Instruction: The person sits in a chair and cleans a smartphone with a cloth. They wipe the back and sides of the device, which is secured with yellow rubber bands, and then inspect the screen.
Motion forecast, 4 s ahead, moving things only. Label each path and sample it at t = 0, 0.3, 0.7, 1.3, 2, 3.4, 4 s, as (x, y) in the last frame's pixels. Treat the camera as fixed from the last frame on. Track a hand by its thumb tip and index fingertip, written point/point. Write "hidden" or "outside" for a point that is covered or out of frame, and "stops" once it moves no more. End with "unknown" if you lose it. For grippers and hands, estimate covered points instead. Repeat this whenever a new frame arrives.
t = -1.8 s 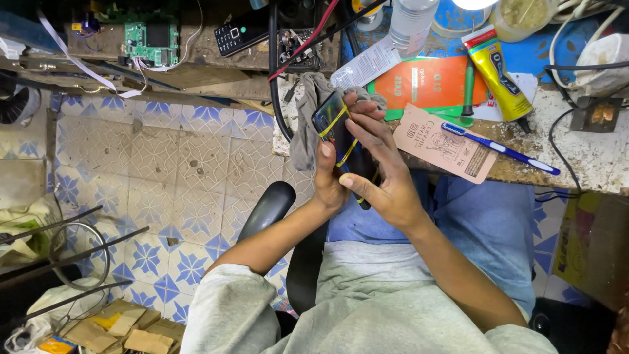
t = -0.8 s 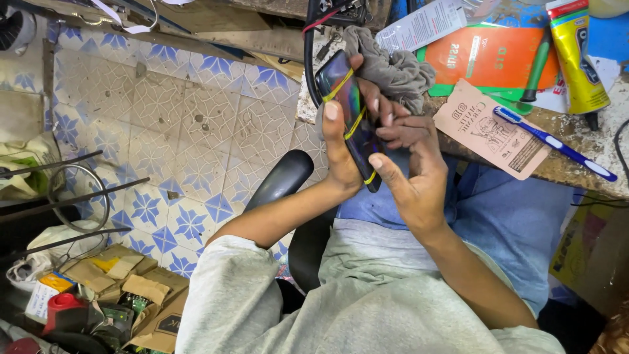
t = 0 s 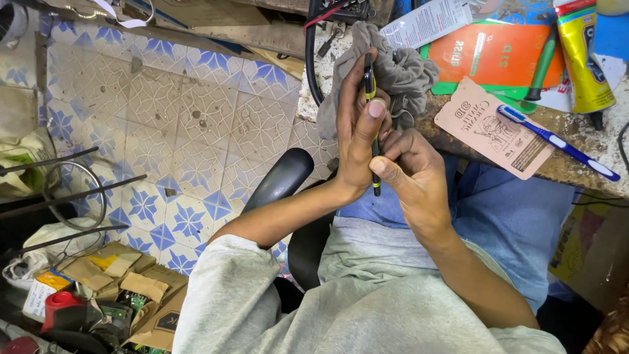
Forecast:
smartphone with yellow rubber bands: (372, 124) (373, 133) (341, 111) (353, 96) (367, 100) stops
grey cloth: (391, 79) (391, 79) (410, 89) (382, 95) (390, 93) (396, 87) (394, 78)
left hand: (376, 103)/(370, 53) (368, 115)/(382, 64) (321, 90)/(357, 98) (346, 57)/(371, 34) (370, 55)/(388, 38) (374, 50)/(398, 44) (373, 55)/(388, 74)
right hand: (376, 161)/(391, 164) (427, 110)/(421, 125) (473, 114)/(481, 109) (377, 139)/(379, 118) (363, 138)/(364, 129) (359, 141)/(359, 130) (367, 116)/(369, 108)

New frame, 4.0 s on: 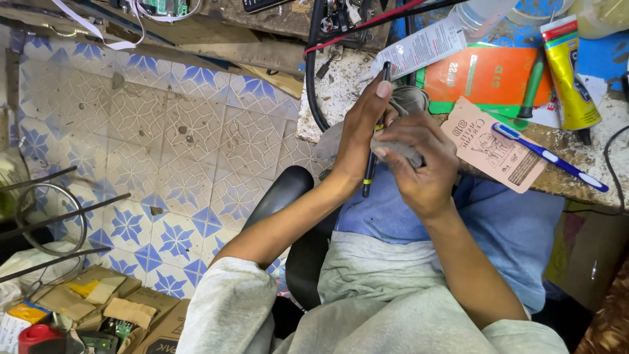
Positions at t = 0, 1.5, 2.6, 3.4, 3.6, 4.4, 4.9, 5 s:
grey cloth: (408, 110) (406, 125) (403, 130) stops
left hand: (386, 88)/(397, 103) (375, 83)/(397, 62) (361, 79)/(390, 70) (363, 85)/(383, 65) (361, 84)/(385, 64) (359, 88)/(380, 68) (357, 86)/(381, 65) (357, 87)/(378, 63)
right hand: (380, 146)/(381, 137) (362, 176)/(364, 165) (367, 205)/(360, 198) (369, 192)/(367, 178) (371, 194)/(364, 184) (370, 193)/(372, 182) (366, 194)/(371, 187) (367, 196)/(371, 188)

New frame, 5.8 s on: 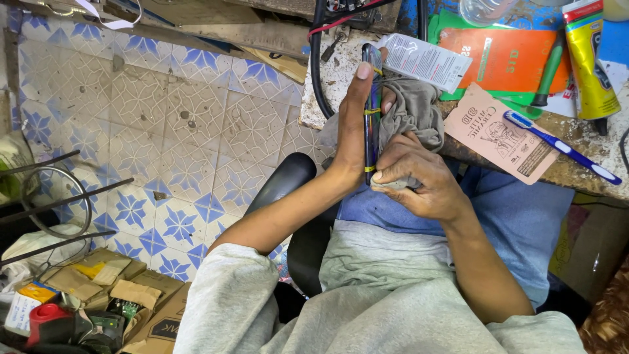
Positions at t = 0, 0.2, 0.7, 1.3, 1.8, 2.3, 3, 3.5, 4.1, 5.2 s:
smartphone with yellow rubber bands: (371, 114) (373, 113) (380, 119) (379, 124) (356, 112) (365, 119) (379, 123) (390, 130) (395, 134) (398, 132)
grey cloth: (411, 116) (413, 116) (416, 118) (417, 107) (362, 115) stops
left hand: (362, 68)/(388, 46) (364, 68)/(392, 50) (378, 77)/(398, 53) (374, 83)/(384, 51) (339, 76)/(347, 40) (350, 86)/(354, 45) (356, 81)/(388, 89) (368, 79)/(408, 75) (380, 80)/(421, 79) (404, 84)/(457, 89)
right hand: (377, 188)/(378, 181) (386, 184)/(385, 177) (372, 177)/(396, 169) (416, 123)/(422, 125) (363, 182)/(365, 153) (363, 194)/(369, 141) (361, 194)/(378, 129) (389, 206)/(382, 142) (387, 187)/(372, 143) (388, 180)/(369, 146)

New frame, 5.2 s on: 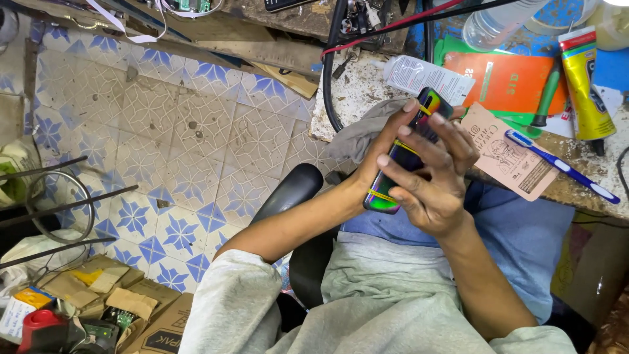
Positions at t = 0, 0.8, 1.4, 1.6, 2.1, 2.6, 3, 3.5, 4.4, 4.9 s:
smartphone with yellow rubber bands: (406, 149) (404, 145) (410, 153) (409, 153) (410, 156) (410, 156) (412, 156) (391, 141) (414, 159) (416, 160)
grey cloth: (366, 133) (366, 133) (366, 133) (366, 133) (366, 133) (366, 133) (366, 133) (366, 133) (441, 146) (443, 141)
left hand: (412, 105)/(462, 111) (403, 95)/(459, 106) (414, 107)/(450, 132) (412, 109)/(458, 124) (416, 111)/(462, 120) (423, 110)/(464, 122) (424, 110)/(464, 119) (387, 93)/(415, 72) (420, 116)/(433, 84) (422, 116)/(433, 88)
right hand: (397, 195)/(378, 162) (401, 193)/(379, 168) (425, 170)/(410, 127) (427, 152)/(414, 121) (427, 164)/(413, 125) (432, 156)/(417, 121) (436, 163)/(423, 128) (429, 165)/(453, 128) (434, 157)/(448, 153) (429, 162)/(432, 153)

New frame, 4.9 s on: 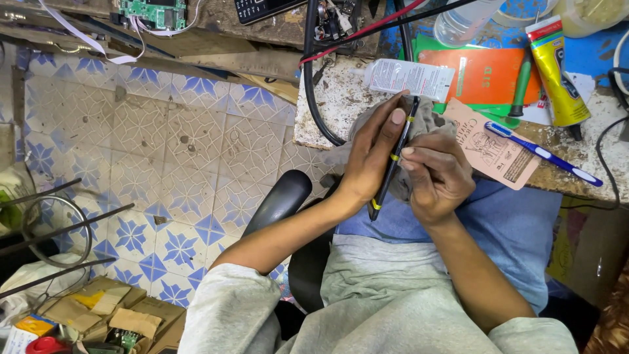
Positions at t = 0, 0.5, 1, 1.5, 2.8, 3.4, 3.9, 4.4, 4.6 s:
smartphone with yellow rubber bands: (394, 157) (397, 159) (400, 162) (400, 161) (399, 171) (395, 171) stops
grey cloth: (413, 138) (411, 141) (406, 154) (410, 155) (449, 156) (444, 158) (444, 160) (446, 165) (447, 165)
left hand: (395, 115)/(405, 86) (407, 114)/(418, 90) (410, 118)/(419, 91) (412, 111)/(424, 91) (422, 130)/(438, 132) (413, 135)/(427, 157) (412, 126)/(421, 166) stops
right hand: (405, 158)/(408, 150) (407, 154)/(417, 151) (417, 151)/(422, 145) (415, 152)/(418, 145) (454, 129)/(453, 120) (429, 147)/(429, 140) (433, 140)/(431, 133) (442, 129)/(437, 120) (434, 137)/(430, 130)

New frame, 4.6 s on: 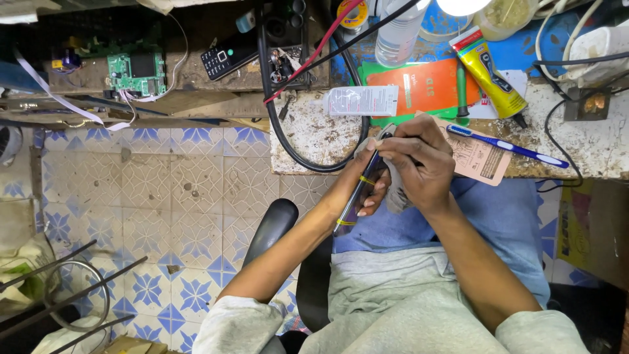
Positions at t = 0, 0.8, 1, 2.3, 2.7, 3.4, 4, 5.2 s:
smartphone with yellow rubber bands: (365, 182) (368, 188) (368, 188) (383, 161) (380, 169) (376, 170) (379, 169) (372, 191)
grey cloth: (395, 171) (397, 169) (399, 171) (415, 133) (415, 131) (418, 130) (417, 137) (406, 149)
left hand: (372, 142)/(389, 173) (375, 148)/(396, 160) (375, 146)/(398, 145) (391, 164)/(397, 125) (391, 167)/(396, 128) (390, 168)/(396, 138) (390, 167)/(398, 145) (374, 157)/(392, 168)
right hand: (382, 149)/(380, 143) (401, 138)/(393, 132) (404, 131)/(397, 130) (395, 162)/(387, 154) (386, 164)/(379, 156) (386, 165)/(377, 158) (401, 148)/(394, 141) (402, 157)/(401, 140)

